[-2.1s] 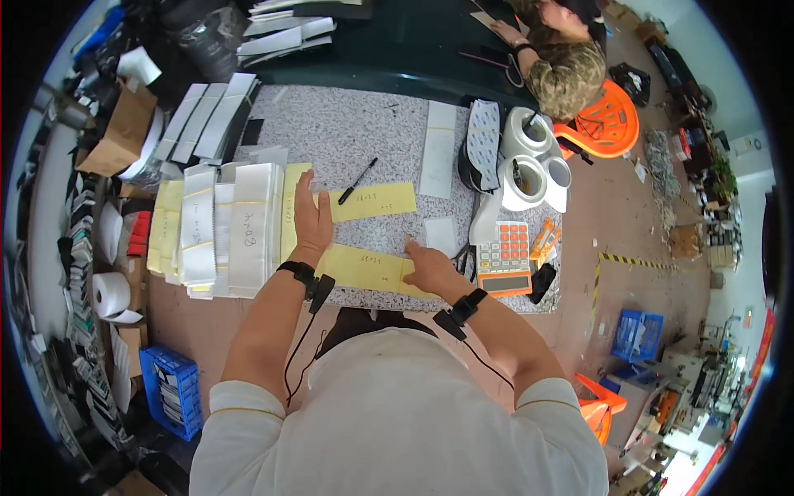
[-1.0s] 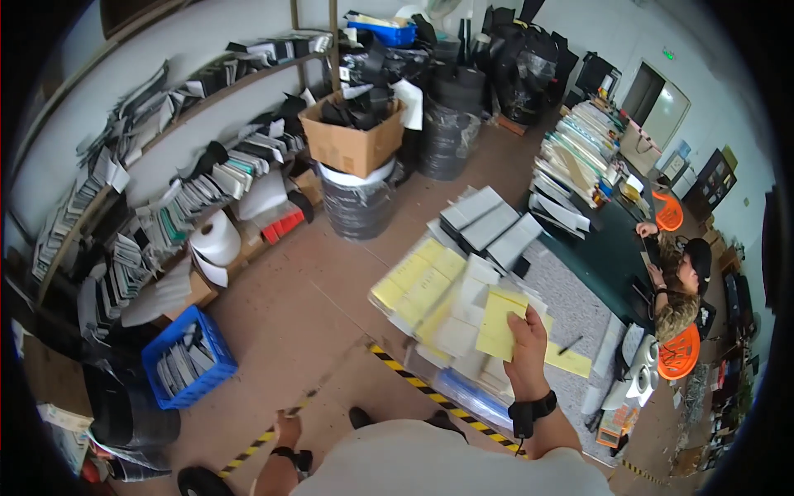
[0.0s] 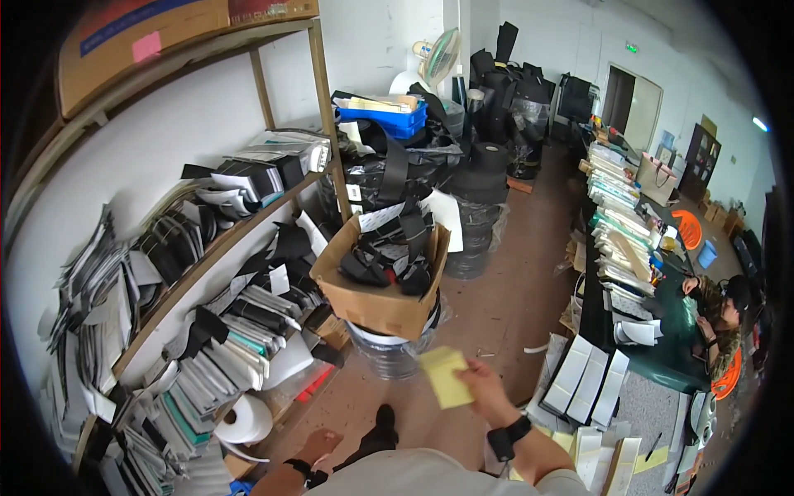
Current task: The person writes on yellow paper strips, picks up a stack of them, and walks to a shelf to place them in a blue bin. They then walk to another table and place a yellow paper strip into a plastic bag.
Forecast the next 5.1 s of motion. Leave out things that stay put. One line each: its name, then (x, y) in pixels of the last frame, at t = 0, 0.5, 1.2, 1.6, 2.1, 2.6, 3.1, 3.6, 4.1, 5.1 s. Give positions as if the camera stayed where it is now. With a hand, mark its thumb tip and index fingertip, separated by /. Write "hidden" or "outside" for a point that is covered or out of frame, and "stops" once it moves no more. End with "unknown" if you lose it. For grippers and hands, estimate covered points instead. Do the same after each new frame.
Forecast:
yellow paper strip: (445, 376) (456, 145) (385, 97) (412, 95) hidden hidden hidden hidden hidden hidden
left hand: (341, 438)/(337, 443) (334, 384)/(336, 390) (371, 411)/(369, 413) (313, 362)/(310, 362) (368, 350)/(364, 350) outside/(455, 493) outside (626, 468)/(627, 460) (629, 470)/(627, 467) unknown
right hand: (455, 372)/(452, 362) (481, 149)/(479, 145) (414, 98)/(419, 96) (455, 141)/(454, 143) (564, 356)/(558, 355) outside unknown

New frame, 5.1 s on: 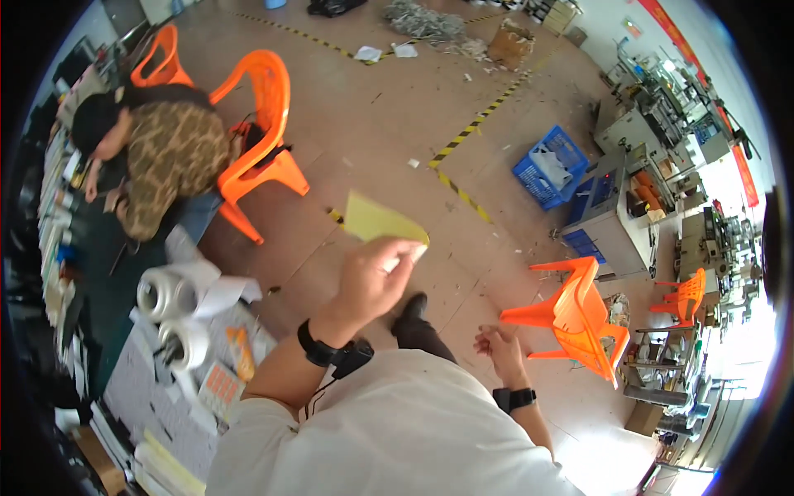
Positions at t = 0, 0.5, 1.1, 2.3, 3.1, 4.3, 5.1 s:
yellow paper strip: (385, 223) (466, 98) (375, 26) outside (188, 6) (133, 32) (103, 68)
left hand: (407, 251)/(410, 241) (438, 106)/(442, 102) (356, 19)/(360, 15) outside (168, 27)/(163, 29) (172, 38)/(171, 42) (134, 52)/(135, 54)
right hand: (487, 327)/(480, 329) (483, 148)/(469, 161) (389, 48)/(385, 52) outside (194, 0)/(194, 0) (134, 28)/(134, 30) (103, 60)/(102, 63)

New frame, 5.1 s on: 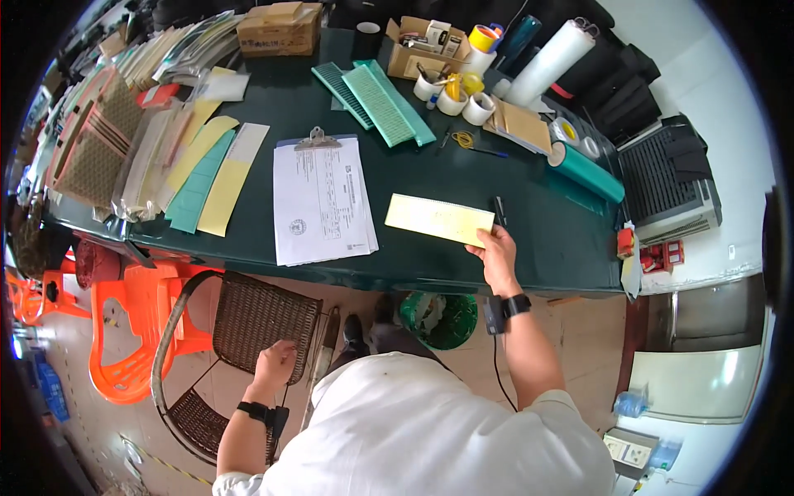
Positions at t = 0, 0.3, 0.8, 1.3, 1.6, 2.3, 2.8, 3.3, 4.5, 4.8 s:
yellow paper strip: (439, 219) (418, 217) stops
pack of clear plastic bags: (223, 86) (223, 86) (223, 86) (223, 86) (224, 91) (246, 115) (263, 146) (265, 141) (257, 125) (264, 129)
clear plastic zip bag: hidden hidden hidden hidden hidden hidden hidden hidden (260, 118) (287, 112)
left hand: (292, 351)/(292, 344) (273, 317)/(271, 314) (234, 222)/(234, 226) (197, 121)/(193, 119) (197, 104)/(190, 97) (247, 131)/(240, 126) (257, 171)/(259, 174) (257, 158)/(262, 168) (227, 131)/(230, 134) (245, 124)/(250, 123)
right hand: (478, 231)/(478, 225) (460, 234)/(464, 226) (404, 246)/(401, 240) (380, 240)/(373, 234) (401, 235)/(393, 231) (398, 223)/(391, 221) (407, 236)/(397, 231) (420, 243)/(412, 238) (417, 244)/(410, 242) (412, 236)/(404, 233)

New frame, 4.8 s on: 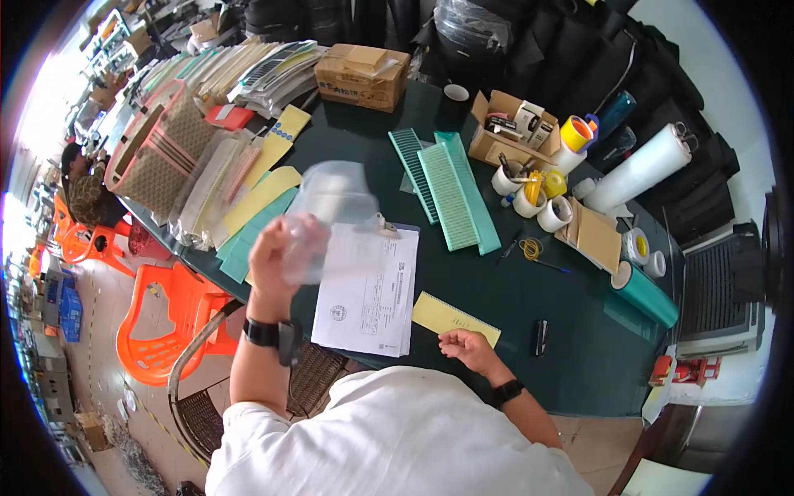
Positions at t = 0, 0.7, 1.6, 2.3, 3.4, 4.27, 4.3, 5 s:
clear plastic zip bag: (333, 223) (391, 287) (399, 302) (407, 344) (413, 333) (418, 356) (420, 358) (426, 263)
left hand: (287, 229)/(293, 230) (384, 307)/(388, 310) (413, 317)/(410, 327) (405, 341)/(402, 354) (402, 334)/(395, 350) (428, 344)/(408, 365) (430, 345)/(409, 366) (406, 296)/(390, 304)
right hand: (444, 346)/(438, 338) (427, 299)/(417, 310) (410, 323)/(412, 327) (404, 351)/(408, 357) (402, 357)/(403, 361) (414, 361)/(414, 368) (415, 362)/(416, 370) (420, 298)/(434, 307)

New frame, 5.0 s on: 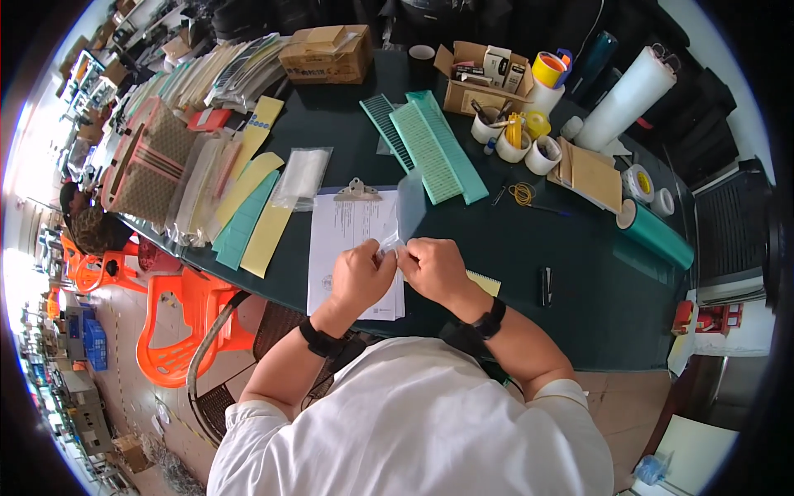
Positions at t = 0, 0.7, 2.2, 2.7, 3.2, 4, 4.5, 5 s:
yellow paper strip: (480, 283) (480, 283) (470, 290) (445, 272) (432, 267) (434, 290) (393, 291) (364, 278)
clear plastic zip bag: (404, 217) (399, 225) (380, 232) stops
left hand: (388, 254)/(374, 264) (376, 239)/(368, 236) (443, 281)/(448, 259) (426, 254)/(433, 251) (415, 255)/(415, 252) (415, 275)/(417, 274) (364, 277)/(372, 280) (346, 243)/(347, 224)
right hand: (401, 253)/(418, 261) (403, 254)/(419, 259) (472, 287)/(467, 269) (441, 270)/(446, 256) (436, 271)/(435, 271) (427, 275)/(431, 269) (412, 301)/(413, 303) (386, 293)/(386, 297)

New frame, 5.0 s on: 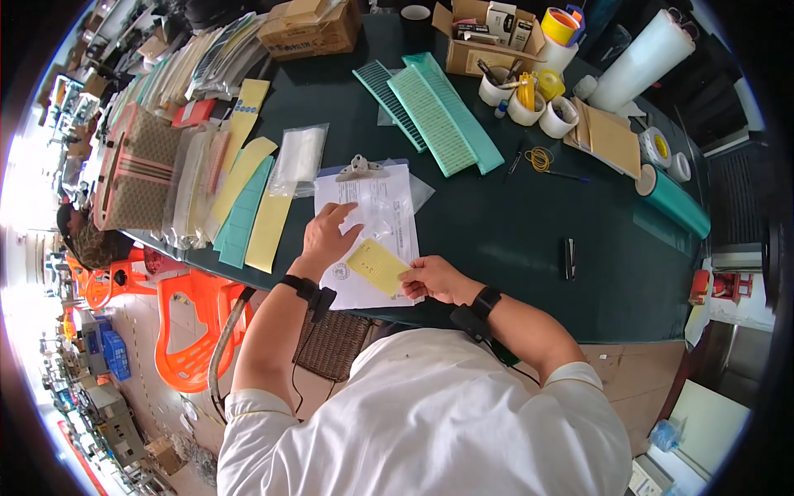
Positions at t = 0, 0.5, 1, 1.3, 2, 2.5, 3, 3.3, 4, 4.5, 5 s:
yellow paper strip: (378, 267) (431, 258) (446, 260) (448, 263) (437, 249) (442, 239) (481, 277) (478, 274) (465, 272) (459, 266) (440, 258)
clear plastic zip bag: (391, 208) (419, 204) (440, 216) (438, 218) (440, 231) (440, 234) (473, 279) (468, 274) (462, 270) (466, 248) (452, 237)
left hand: (354, 225)/(353, 204) (399, 235)/(392, 230) (424, 257)/(419, 250) (426, 265)/(424, 254) (445, 272)/(439, 268) (453, 273)/(448, 267) (462, 262)/(462, 243) (455, 266)/(456, 266) (455, 263)/(456, 262) (434, 248)/(445, 255) (412, 239)/(426, 246)
right hand: (402, 275)/(402, 278) (444, 273)/(445, 276) (458, 279)/(455, 282) (464, 278)/(461, 282) (457, 260)/(454, 265) (464, 246)/(468, 246) (501, 272)/(503, 262) (500, 264)/(497, 256) (488, 231)/(492, 231) (507, 239)/(505, 216) (517, 232)/(519, 193)

